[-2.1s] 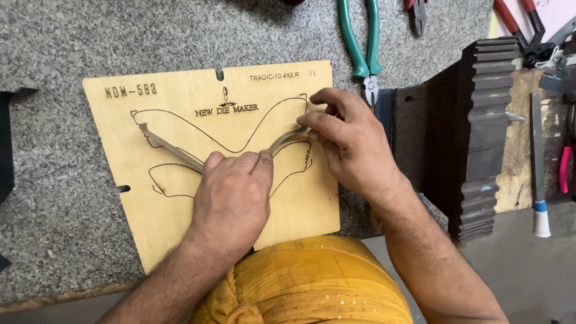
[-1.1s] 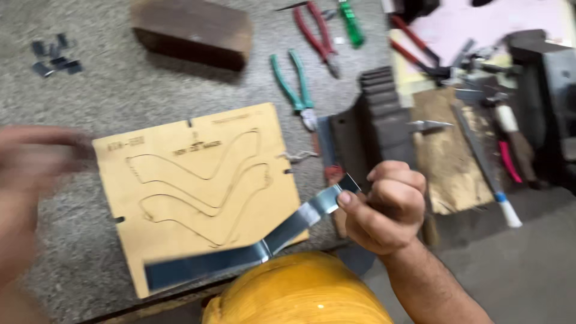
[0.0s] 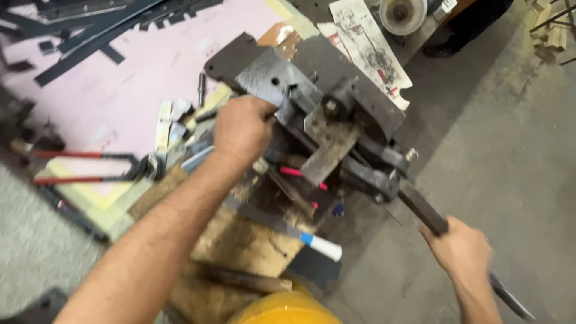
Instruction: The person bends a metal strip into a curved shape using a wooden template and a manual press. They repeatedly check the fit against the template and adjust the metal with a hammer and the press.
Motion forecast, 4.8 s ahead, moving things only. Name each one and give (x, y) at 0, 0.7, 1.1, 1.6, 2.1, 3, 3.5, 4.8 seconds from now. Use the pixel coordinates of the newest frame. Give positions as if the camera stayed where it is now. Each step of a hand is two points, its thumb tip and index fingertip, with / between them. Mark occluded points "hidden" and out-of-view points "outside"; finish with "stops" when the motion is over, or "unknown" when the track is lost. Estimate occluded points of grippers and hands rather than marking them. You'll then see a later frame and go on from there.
bent V-shaped steel strip: (275, 113) (288, 108) (282, 111) (285, 109) (289, 99) outside outside outside
long steel press lever handle: (455, 238) (478, 254) (484, 249) (480, 250) (460, 261) hidden hidden hidden
left hand: (272, 122)/(274, 115) (270, 118)/(282, 109) (269, 120)/(282, 108) (272, 121)/(284, 109) (273, 110)/(280, 109) outside outside outside
right hand: (422, 231)/(443, 238) (444, 242)/(461, 249) (448, 238)/(458, 241) (444, 240)/(451, 242) (427, 252)/(438, 254) outside outside outside

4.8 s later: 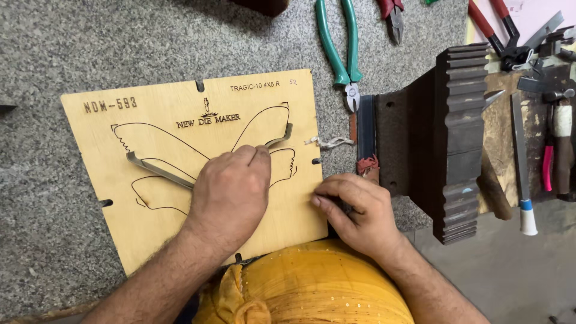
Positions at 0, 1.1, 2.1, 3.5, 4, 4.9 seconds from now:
bent V-shaped steel strip: (189, 184) (181, 176) (209, 189) outside outside outside
long steel press lever handle: hidden hidden hidden (559, 285) (569, 296) outside
left hand: (258, 172)/(261, 154) (254, 173)/(254, 159) (282, 270)/(272, 256) outside (561, 103)/(559, 99) (552, 107)/(554, 103)
right hand: (317, 201)/(320, 189) (294, 140)/(283, 134) (332, 248)/(330, 258) (540, 267)/(546, 278) (546, 280)/(550, 289) (557, 298)/(557, 303)

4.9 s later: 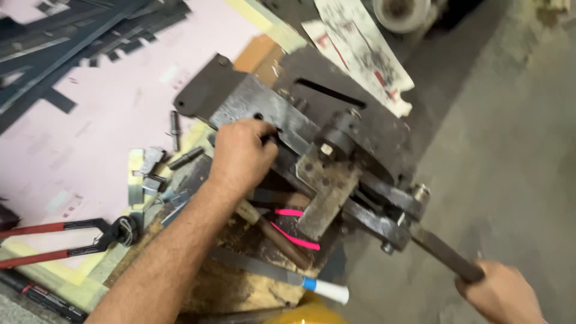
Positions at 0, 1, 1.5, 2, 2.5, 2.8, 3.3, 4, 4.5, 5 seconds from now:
bent V-shaped steel strip: (301, 83) (287, 62) (304, 74) (321, 84) (321, 85) (319, 84) (319, 90) (326, 35) outside outside
long steel press lever handle: (486, 281) (477, 273) (477, 275) (477, 275) (478, 274) (477, 271) (473, 271) (444, 258) hidden hidden
left hand: (270, 139)/(274, 127) (265, 125)/(275, 116) (270, 123)/(281, 120) (273, 117)/(279, 126) (270, 124)/(286, 126) (270, 123)/(285, 125) (270, 125)/(287, 128) (275, 118)/(276, 89) outside outside
right hand: (457, 278)/(466, 277) (453, 278)/(465, 281) (448, 276)/(457, 271) (447, 277)/(452, 272) (450, 275)/(455, 270) (447, 271)/(453, 268) (442, 273)/(448, 267) (420, 261)/(439, 240) outside outside

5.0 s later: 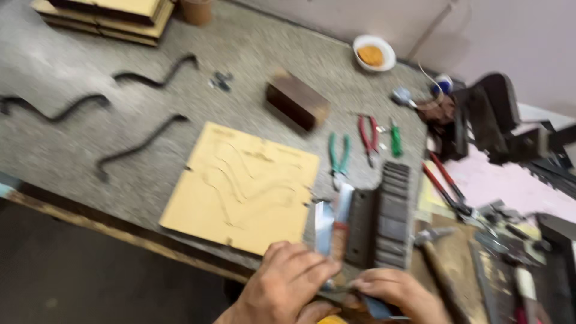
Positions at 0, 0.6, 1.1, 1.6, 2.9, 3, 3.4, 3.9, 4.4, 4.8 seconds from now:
bent V-shaped steel strip: (329, 281) (201, 212) (257, 202) (238, 212) (238, 212) (238, 212) (238, 212) (215, 196) stops
left hand: (330, 302)/(331, 265) (235, 224)/(239, 216) (256, 211)/(258, 192) (157, 63)/(145, 38) outside outside (208, 96)/(211, 80) (253, 201)/(254, 197) (254, 199)/(260, 190) (256, 201)/(261, 189)
right hand: (362, 303)/(363, 284) (285, 254)/(294, 240) (274, 271)/(282, 256) (292, 251)/(302, 247) (291, 266)/(292, 272) (289, 264)/(290, 269) (284, 243)/(289, 244) (279, 275)/(284, 273) (271, 258)/(275, 253) (266, 249)/(270, 243)

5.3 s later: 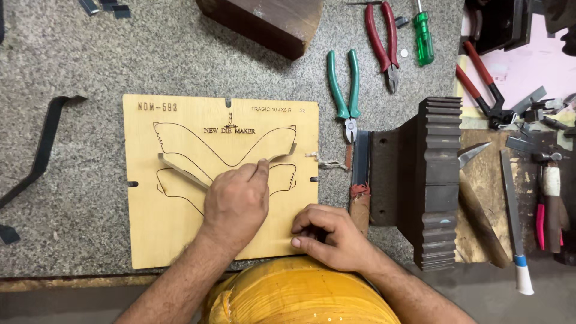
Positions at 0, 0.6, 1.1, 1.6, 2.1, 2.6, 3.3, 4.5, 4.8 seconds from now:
bent V-shaped steel strip: (205, 187) (206, 187) (229, 200) (245, 189) (252, 187) (305, 234) (252, 189) (252, 181) (253, 178)
left hand: (264, 180)/(265, 160) (265, 175)/(265, 161) (227, 212)/(217, 170) (241, 201)/(240, 186) (247, 206)/(246, 193) (306, 254)/(306, 242) (239, 208)/(245, 194) (243, 199)/(247, 185) (243, 199)/(248, 185)
right hand: (295, 243)/(297, 233) (294, 164)/(294, 149) (288, 155)/(281, 149) (285, 155)/(279, 151) (309, 162)/(329, 133) (345, 182)/(328, 189) (318, 172)/(325, 152) (292, 156)/(286, 149) (291, 154)/(285, 147)

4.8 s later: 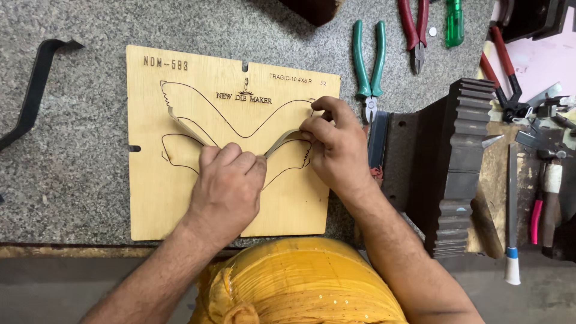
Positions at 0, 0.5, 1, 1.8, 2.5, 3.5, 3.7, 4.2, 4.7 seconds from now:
bent V-shaped steel strip: (266, 155) (269, 154) (339, 218) (431, 179) (431, 182) (445, 164) (445, 166) (264, 202) (267, 215)
cross-peen hammer with wooden handle: (482, 209) (482, 209) (482, 209) (453, 191) (522, 246) (538, 238) (559, 231) (465, 211) (527, 255)
left hand: (257, 175)/(263, 160) (262, 174)/(267, 157) (344, 216)/(349, 214) (436, 182)/(410, 177) (446, 179)/(422, 180) (453, 171)/(425, 171) (455, 168)/(427, 158) (272, 186)/(280, 203) (259, 228)/(249, 195)
right hand: (308, 131)/(305, 123) (313, 132)/(309, 126) (437, 222)/(453, 230) (450, 211)/(463, 194) (509, 270)/(537, 238) (518, 272)/(547, 233) (521, 265)/(561, 238) (454, 210)/(469, 182) (462, 264)/(470, 257)

